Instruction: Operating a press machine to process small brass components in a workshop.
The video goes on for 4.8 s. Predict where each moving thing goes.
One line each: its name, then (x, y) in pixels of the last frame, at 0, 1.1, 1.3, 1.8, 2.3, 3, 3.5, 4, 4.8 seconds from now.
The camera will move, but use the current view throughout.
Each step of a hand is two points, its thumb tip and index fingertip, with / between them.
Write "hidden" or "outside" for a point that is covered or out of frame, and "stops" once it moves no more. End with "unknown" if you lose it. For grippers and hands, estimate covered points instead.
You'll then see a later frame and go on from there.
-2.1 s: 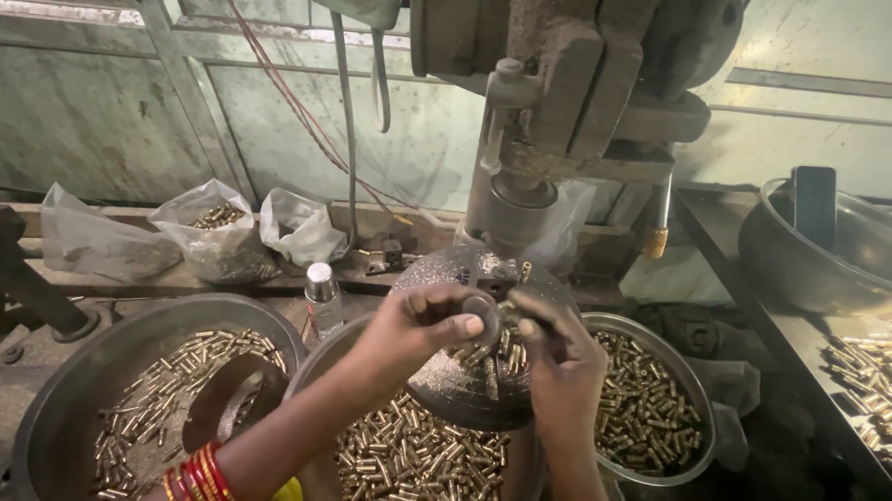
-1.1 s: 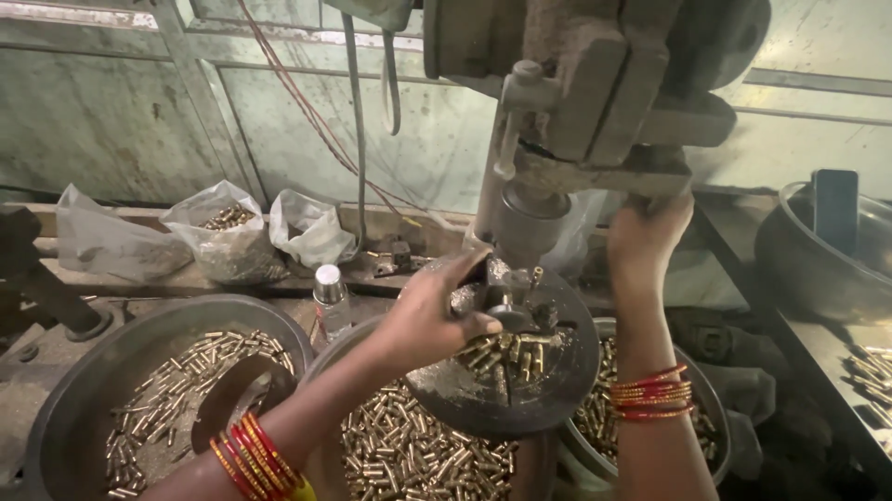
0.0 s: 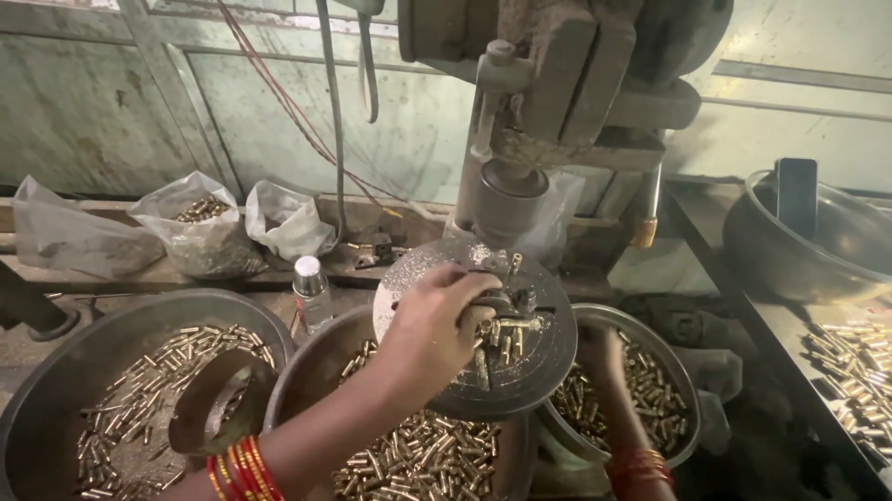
round metal holder knob: (489, 302) (446, 329) (438, 320) (436, 314) (454, 314) (467, 325) (483, 314) (488, 302) (489, 303)
small brass pin: hidden hidden hidden hidden (550, 316) (495, 329) (487, 290) stops
left hand: (488, 313)/(496, 283) (448, 331)/(458, 319) (442, 322)/(448, 313) (434, 315)/(430, 291) (454, 315)/(457, 311) (467, 327)/(470, 334) (476, 322)/(482, 296) (471, 308)/(461, 227) (468, 308)/(463, 232)
right hand: (565, 336)/(569, 326) (559, 323)/(546, 325) (554, 324)/(542, 339) (556, 343)/(557, 335) (567, 322)/(583, 297) (514, 326)/(513, 295) (536, 327)/(529, 309) (626, 235)/(663, 193) (624, 127)/(619, 109)

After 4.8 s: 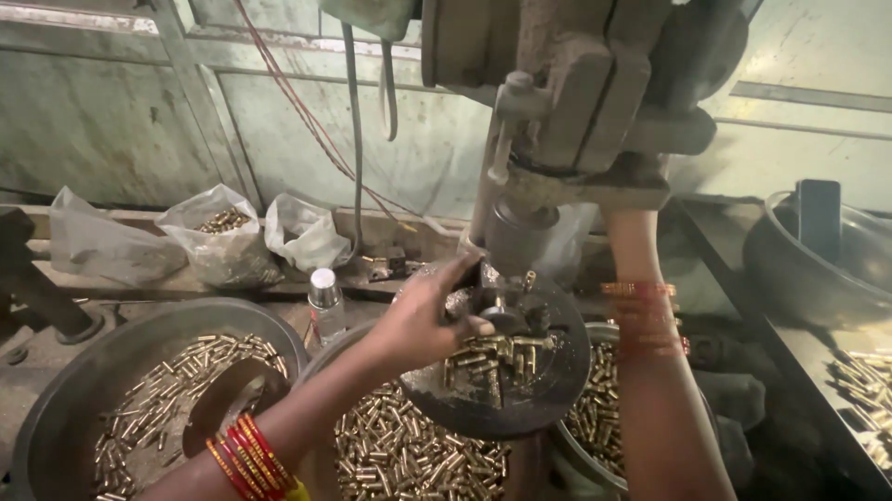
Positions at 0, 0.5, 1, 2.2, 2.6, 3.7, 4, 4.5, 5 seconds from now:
round metal holder knob: (503, 323) (507, 323) (495, 337) (490, 352) (489, 349) (507, 326) stops
press feed lever with orange tip: (660, 257) (660, 257) (660, 257) (660, 257) (660, 257) (648, 209) (654, 224) (665, 253) (664, 258)
small brass pin: hidden hidden hidden (522, 347) (509, 328) (504, 305) (505, 305) (503, 309) hidden
left hand: (482, 327)/(478, 251) (504, 330)/(514, 309) (505, 345)/(517, 324) (490, 359)/(496, 343) (487, 360)/(481, 342) (484, 326)/(477, 254) (492, 331)/(481, 256) (491, 331)/(479, 257) (506, 336)/(518, 310)
right hand: (640, 151)/(635, 133) (577, 363)/(573, 359) (576, 376)/(564, 368) (546, 338)/(534, 332) (530, 342)/(527, 322) (630, 190)/(632, 162) (613, 167)/(618, 150) (641, 261)/(646, 238) (564, 371)/(553, 380)

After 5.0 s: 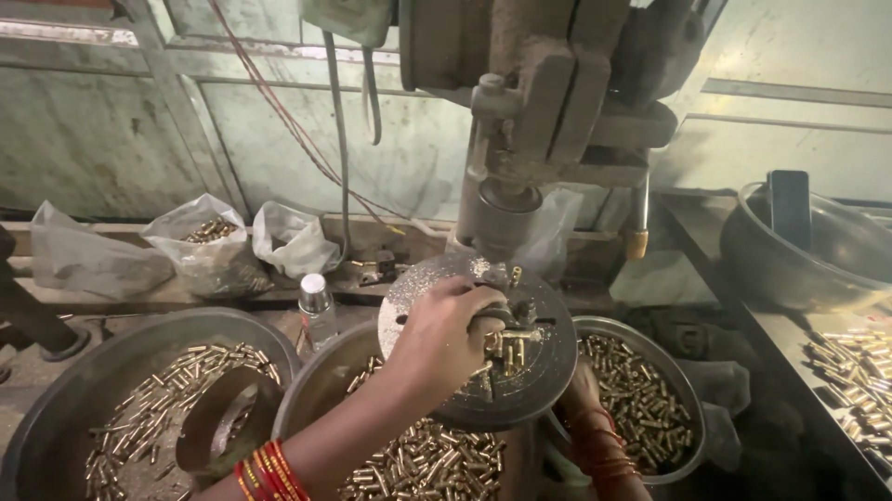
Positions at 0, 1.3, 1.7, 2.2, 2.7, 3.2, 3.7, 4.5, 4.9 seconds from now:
round metal holder knob: (492, 313) (468, 327) (489, 324) (488, 315) (489, 318) (490, 316) (491, 316) (452, 329) (463, 321)
small brass pin: hidden (494, 324) (487, 299) (485, 295) (487, 298) (488, 297) hidden hidden hidden
small brass pin: hidden hidden hidden hidden hidden hidden hidden (535, 328) (506, 325)
left hand: (490, 324)/(501, 298) (467, 331)/(481, 314) (474, 334)/(487, 309) (474, 321)/(461, 241) (475, 322)/(469, 246) (471, 321)/(459, 249) (494, 327)/(503, 302) (451, 331)/(461, 307) (459, 323)/(481, 310)
right hand: (552, 363)/(542, 372) (502, 323)/(502, 306) (538, 325)/(531, 308) (614, 219)/(637, 170) (600, 185)/(612, 158) (614, 229)/(614, 208) (554, 372)/(553, 367) (552, 336)/(557, 316) (514, 323)/(529, 298)

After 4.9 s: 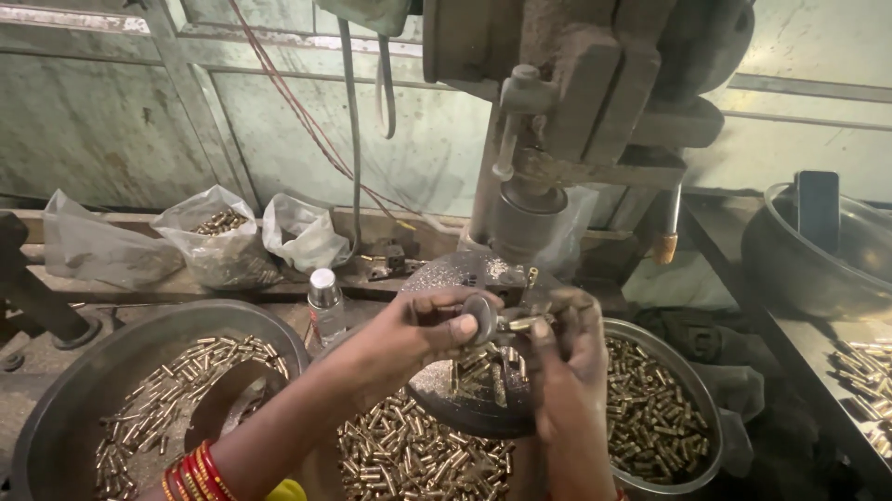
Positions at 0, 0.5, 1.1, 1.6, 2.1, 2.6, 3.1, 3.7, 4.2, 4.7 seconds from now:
round metal holder knob: (478, 320) (483, 337) (492, 328) (505, 319) (504, 316) (505, 321) (506, 316) (510, 323) (464, 329) (487, 336)
press feed lever with orange tip: (666, 246) (666, 246) (666, 246) (666, 246) (663, 209) (662, 207) (661, 205) (668, 248) stops
small brass pin: (521, 324) (514, 333) (500, 304) (502, 299) (504, 295) (502, 301) (503, 296) hidden hidden hidden
small brass pin: hidden hidden hidden hidden hidden hidden hidden hidden (603, 330) (512, 336)
left hand: (474, 323)/(496, 309) (481, 345)/(489, 330) (483, 333)/(484, 308) (497, 326)/(498, 293) (506, 332)/(476, 247) (502, 333)/(474, 252) (490, 319)/(473, 259) (520, 335)/(526, 312) (462, 330)/(474, 310) (481, 338)/(486, 330)
right hand: (530, 323)/(546, 298) (525, 333)/(529, 320) (544, 337)/(544, 317) (557, 341)/(551, 328) (616, 198)/(670, 142) (614, 146)/(630, 122) (621, 190)/(625, 181) (578, 368)/(577, 371) (609, 336)/(609, 324) (526, 338)/(528, 322)

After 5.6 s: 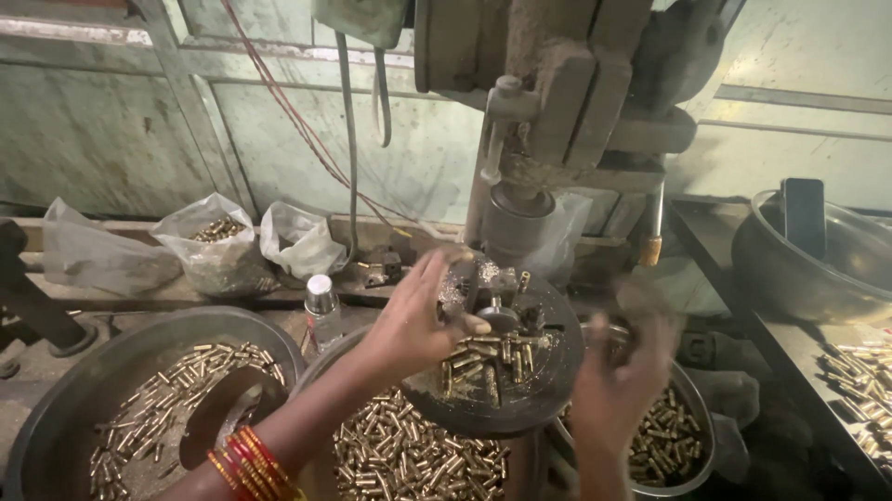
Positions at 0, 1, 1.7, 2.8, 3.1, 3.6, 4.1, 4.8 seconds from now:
round metal holder knob: (498, 320) (495, 326) (500, 323) (479, 342) (480, 337) (492, 327) (500, 331) (495, 324)
press feed lever with orange tip: (651, 250) (651, 250) (651, 250) (651, 250) (651, 250) (651, 250) (639, 216) (655, 234)
small brass pin: hidden hidden hidden (506, 342) (493, 320) (493, 307) (498, 311) (497, 303)
left hand: (486, 325)/(467, 254) (478, 328)/(475, 253) (501, 335)/(512, 305) (477, 345)/(498, 324) (478, 348)/(487, 327) (479, 331)/(477, 295) (486, 332)/(475, 253) (491, 325)/(479, 276)
right hand: (590, 308)/(604, 284) (595, 176)/(600, 163) (566, 380)/(567, 373) (517, 344)/(518, 330) (518, 334)/(518, 316) (561, 330)/(556, 316) (619, 206)/(620, 189) (626, 237)/(645, 206)

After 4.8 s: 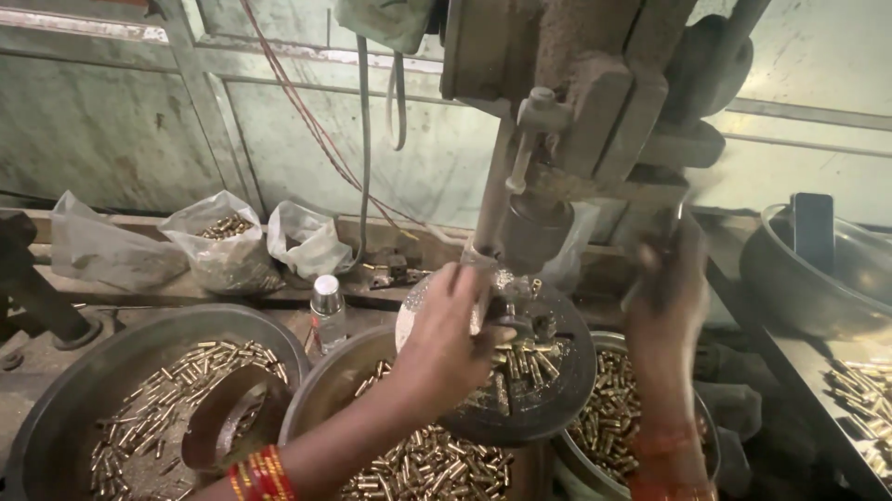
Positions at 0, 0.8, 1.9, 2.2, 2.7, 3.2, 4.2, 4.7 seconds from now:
round metal holder knob: (507, 330) (455, 340) (364, 325) (380, 348) (381, 343) (368, 335) (364, 395) (363, 418)
press feed lever with orange tip: (669, 244) (656, 264) stops
handful of brass pins: (521, 363) (521, 363) (465, 372) (442, 375) (419, 381) hidden hidden hidden
left hand: (504, 331)/(492, 282) (445, 344)/(450, 321) (359, 324)/(355, 322) (375, 347)/(368, 342) (370, 348)/(373, 345) (357, 353)/(380, 339) (378, 430)/(374, 423) (370, 421)/(366, 417)
right hand: (639, 246)/(659, 215) (518, 333)/(521, 320) (519, 374)/(508, 336) (493, 388)/(477, 338) (465, 389)/(445, 343) (359, 394)/(355, 354) (435, 500)/(416, 481) (435, 491)/(432, 473)

